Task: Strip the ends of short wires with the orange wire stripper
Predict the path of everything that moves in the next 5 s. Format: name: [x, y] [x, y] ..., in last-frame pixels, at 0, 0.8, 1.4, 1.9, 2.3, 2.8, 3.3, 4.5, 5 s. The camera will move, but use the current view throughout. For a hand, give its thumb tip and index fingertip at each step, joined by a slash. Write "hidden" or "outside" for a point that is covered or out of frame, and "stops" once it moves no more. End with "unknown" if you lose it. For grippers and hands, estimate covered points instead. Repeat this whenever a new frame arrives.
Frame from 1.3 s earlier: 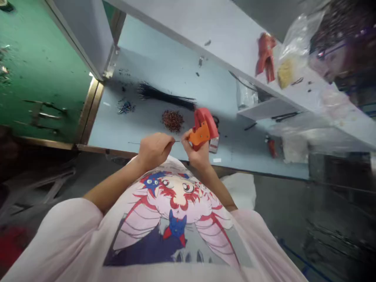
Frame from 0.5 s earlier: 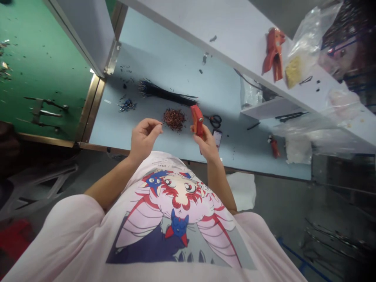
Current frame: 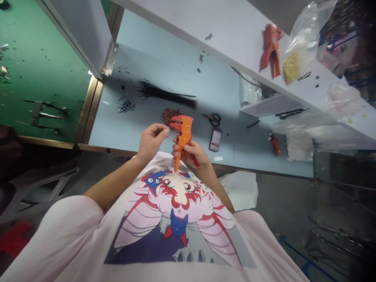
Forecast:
orange wire stripper: [184, 133] [185, 135] [186, 135] [190, 130] [194, 135] [189, 140] [186, 142] [197, 137] [216, 126]
short black wire: [168, 128] [173, 137] [175, 138] [162, 125] [158, 118] [162, 128] [165, 132] [162, 132] [166, 140]
left hand: [169, 130]/[168, 131] [177, 138]/[175, 140] [178, 140]/[176, 139] [163, 127]/[163, 127] [157, 120]/[157, 120] [160, 131]/[162, 130] [163, 134]/[165, 134] [159, 135]/[161, 135] [164, 142]/[166, 144]
right hand: [185, 147]/[177, 141] [185, 150]/[178, 146] [182, 147]/[181, 150] [190, 134]/[185, 135] [184, 149]/[185, 143] [181, 161]/[179, 152] [177, 163]/[177, 158] [187, 158]/[184, 148] [188, 137]/[193, 133]

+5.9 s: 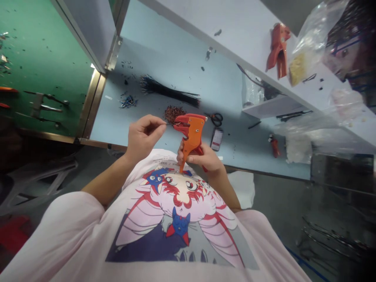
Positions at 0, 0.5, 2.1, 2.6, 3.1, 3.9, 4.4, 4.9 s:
orange wire stripper: [193, 134] [191, 136] [228, 117] [165, 135] [171, 134] [190, 133] stops
short black wire: [167, 124] [169, 126] [169, 130] [150, 118] [154, 119] [178, 135] stops
left hand: [165, 126]/[164, 126] [167, 128]/[167, 128] [164, 133]/[165, 133] [148, 123]/[147, 125] [150, 122]/[150, 122] [178, 137]/[180, 136] stops
right hand: [187, 160]/[183, 149] [183, 158]/[182, 153] [199, 126]/[204, 123] [168, 142]/[168, 139] unknown

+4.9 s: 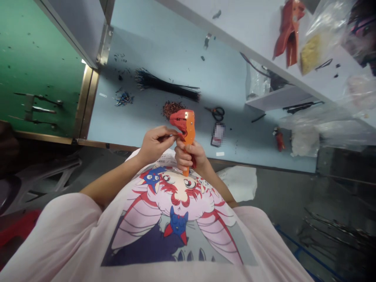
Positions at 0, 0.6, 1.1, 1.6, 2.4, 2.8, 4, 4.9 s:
orange wire stripper: [187, 131] [183, 126] [184, 135] [191, 139] [183, 140] [191, 142] [191, 146] [187, 143]
short black wire: [175, 136] [167, 126] [139, 112] hidden hidden hidden [171, 137] [170, 132]
left hand: [175, 137]/[178, 136] [166, 128]/[167, 128] [138, 115]/[138, 115] [161, 112]/[162, 112] [161, 114]/[161, 116] [167, 108]/[166, 109] [169, 139]/[171, 139] [167, 133]/[169, 134]
right hand: [186, 146]/[185, 149] [181, 124]/[180, 131] [178, 143]/[182, 142] [184, 146]/[187, 145] [179, 147]/[181, 146] [186, 149]/[188, 149] [184, 165]/[181, 160] [178, 158]/[182, 160]

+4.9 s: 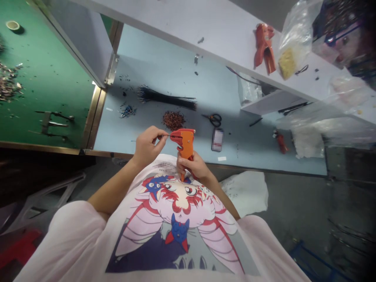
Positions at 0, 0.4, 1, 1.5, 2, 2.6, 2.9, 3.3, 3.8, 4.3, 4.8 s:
orange wire stripper: [186, 145] [193, 137] [204, 128] [205, 131] [196, 137] [183, 141] [183, 143] [183, 143] [184, 143] [192, 136] [195, 126]
short black wire: [169, 136] [162, 131] [171, 140] [154, 140] [165, 120] [164, 133] [165, 135] [164, 137] [165, 136] [163, 136] [171, 145]
left hand: [166, 136]/[168, 137] [159, 133]/[160, 134] [167, 142]/[169, 142] [153, 140]/[152, 142] [164, 122]/[163, 123] [163, 134]/[163, 136] [164, 136]/[164, 139] [164, 138]/[164, 140] [163, 138]/[164, 139] [161, 138]/[162, 139] [168, 146]/[171, 147]
right hand: [177, 159]/[181, 161] [186, 155]/[183, 146] [182, 140]/[185, 138] [189, 143]/[192, 139] [184, 150]/[187, 146] [177, 162]/[174, 156] [176, 163]/[175, 159] [176, 162]/[178, 162] [180, 163]/[178, 160] [184, 156]/[183, 147] [174, 145]/[179, 140]

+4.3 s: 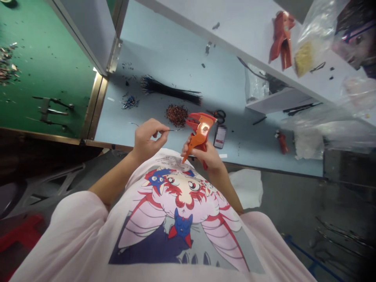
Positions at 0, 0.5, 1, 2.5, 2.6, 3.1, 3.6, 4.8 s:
orange wire stripper: [200, 132] [205, 121] [194, 109] [197, 136] [196, 136] [193, 136] [193, 136] [176, 141]
short black wire: [170, 130] [177, 140] [156, 133] [175, 126] [175, 126] [173, 127] [173, 129] [172, 133]
left hand: [167, 132]/[169, 132] [174, 140]/[176, 142] [157, 134]/[154, 137] [172, 127]/[173, 128] [173, 129]/[174, 129] [171, 129]/[173, 130] [170, 130]/[172, 131] [168, 134]/[170, 137]
right hand: [190, 151]/[189, 142] [181, 139]/[186, 135] [185, 122]/[191, 119] [194, 156]/[186, 151] [193, 156]/[185, 151] [188, 153]/[186, 153] [187, 153]/[187, 154] [182, 147]/[181, 141]

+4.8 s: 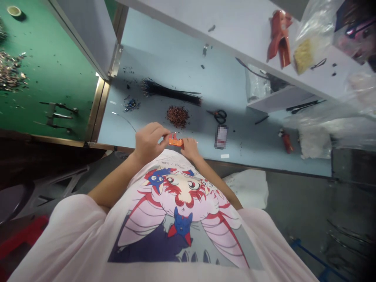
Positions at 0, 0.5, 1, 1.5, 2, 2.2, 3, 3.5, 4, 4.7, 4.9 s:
orange wire stripper: [176, 142] [179, 142] [179, 142] [179, 142] [179, 142] [179, 142] [179, 142] hidden hidden [175, 141] [177, 134]
short black wire: [171, 134] [175, 136] [175, 139] [163, 126] [176, 130] [177, 132] [168, 124] [167, 126] [167, 127] [160, 117] [161, 118]
left hand: [167, 135]/[169, 138] [170, 137]/[172, 138] [168, 139]/[171, 140] [160, 129]/[160, 131] [178, 132]/[175, 136] [178, 134]/[175, 135] [168, 128]/[166, 130] [181, 136]/[178, 135] [178, 137]/[176, 135] [160, 124]/[161, 123] [159, 124]/[160, 122]
right hand: [183, 148]/[182, 141] [187, 140]/[185, 131] [189, 138]/[186, 141] [195, 120]/[195, 122] [177, 128]/[178, 129] [183, 123]/[185, 127] [188, 134]/[192, 124] [179, 136]/[187, 130] [177, 137]/[184, 132] [180, 148]/[184, 144] [181, 143]/[182, 143]

